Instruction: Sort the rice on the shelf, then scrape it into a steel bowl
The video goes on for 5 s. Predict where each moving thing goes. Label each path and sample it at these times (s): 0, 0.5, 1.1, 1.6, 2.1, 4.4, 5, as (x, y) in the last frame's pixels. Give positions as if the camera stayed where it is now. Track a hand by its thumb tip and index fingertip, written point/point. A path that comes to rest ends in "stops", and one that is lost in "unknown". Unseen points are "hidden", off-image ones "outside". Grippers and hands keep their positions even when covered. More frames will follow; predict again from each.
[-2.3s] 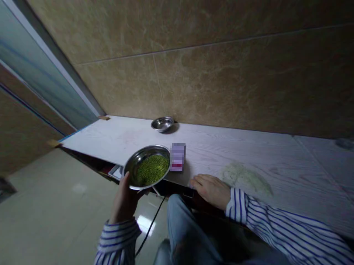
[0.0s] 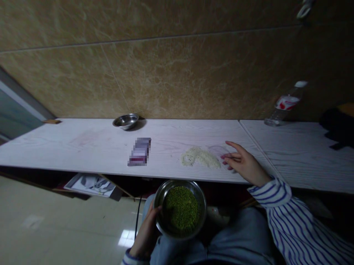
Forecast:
steel bowl of green mung beans: (180, 209) (183, 207) (181, 204) (185, 204) (182, 201) hidden (184, 197)
clear plastic scraper: (219, 153) (217, 152) (221, 149) (200, 161) (188, 166) (202, 154) (200, 160)
left hand: (162, 203)/(162, 191) (164, 200)/(162, 189) (163, 197)/(162, 188) (165, 197)/(162, 188) (163, 194)/(160, 187) unknown
right hand: (222, 157)/(220, 150) (223, 155)/(215, 151) (219, 147)/(219, 146) (198, 158)/(194, 152) (189, 164)/(183, 158) (203, 152)/(197, 148) (203, 158)/(198, 155)

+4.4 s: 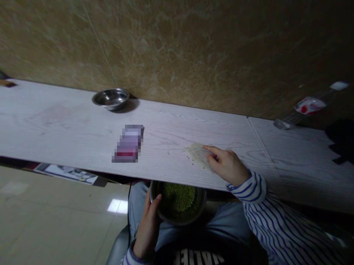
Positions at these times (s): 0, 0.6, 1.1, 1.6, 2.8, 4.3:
clear plastic scraper: (206, 156) (202, 163) (206, 168) (203, 173) (197, 166) (194, 161)
right hand: (207, 155)/(200, 148) (207, 162)/(200, 155) (210, 166)/(203, 159) (209, 169)/(201, 162) (202, 164)/(195, 156) (199, 158)/(192, 152)

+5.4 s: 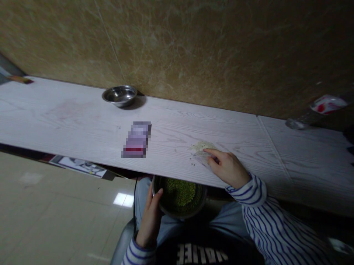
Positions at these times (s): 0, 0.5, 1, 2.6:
steel bowl of green mung beans: hidden (179, 196) (178, 196) (196, 210)
clear plastic scraper: (203, 159) (202, 157) (198, 156) (236, 174)
right hand: (209, 157)/(202, 150) (208, 155)/(200, 149) (205, 155)/(196, 149) (237, 171)/(231, 160)

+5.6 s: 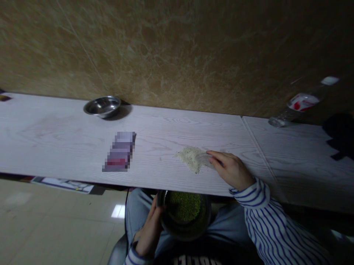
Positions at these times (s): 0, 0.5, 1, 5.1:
clear plastic scraper: (206, 160) (205, 166) (207, 172) (199, 171)
right hand: (211, 157)/(204, 153) (212, 164)/(204, 160) (215, 169)/(206, 166) (204, 168)/(197, 162)

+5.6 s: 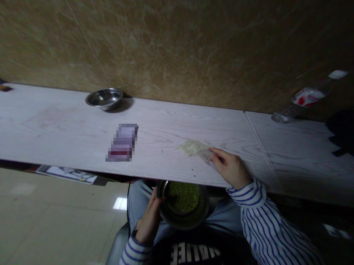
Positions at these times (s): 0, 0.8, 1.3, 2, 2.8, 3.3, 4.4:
clear plastic scraper: (206, 157) (199, 157) (194, 163) (194, 157) (184, 156) (192, 162) (192, 170)
right hand: (213, 155)/(206, 150) (205, 156)/(199, 151) (201, 160)/(194, 155) (200, 155)/(194, 149) (191, 154)/(183, 151) (200, 159)/(192, 156) (199, 168)/(193, 163)

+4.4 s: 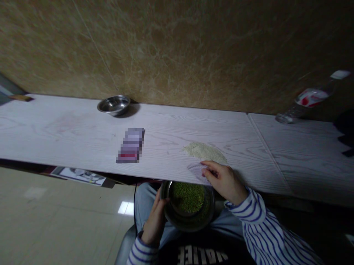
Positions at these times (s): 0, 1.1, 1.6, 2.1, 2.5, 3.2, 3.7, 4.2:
clear plastic scraper: (197, 171) (206, 160) (203, 157) (204, 165) (197, 164) (192, 173) (208, 159) (204, 148)
right hand: (204, 169)/(198, 164) (211, 158)/(207, 153) (209, 155)/(205, 151) (209, 162)/(204, 157) (204, 162)/(198, 157) (199, 170)/(192, 166) (211, 156)/(208, 151) (209, 144)/(205, 141)

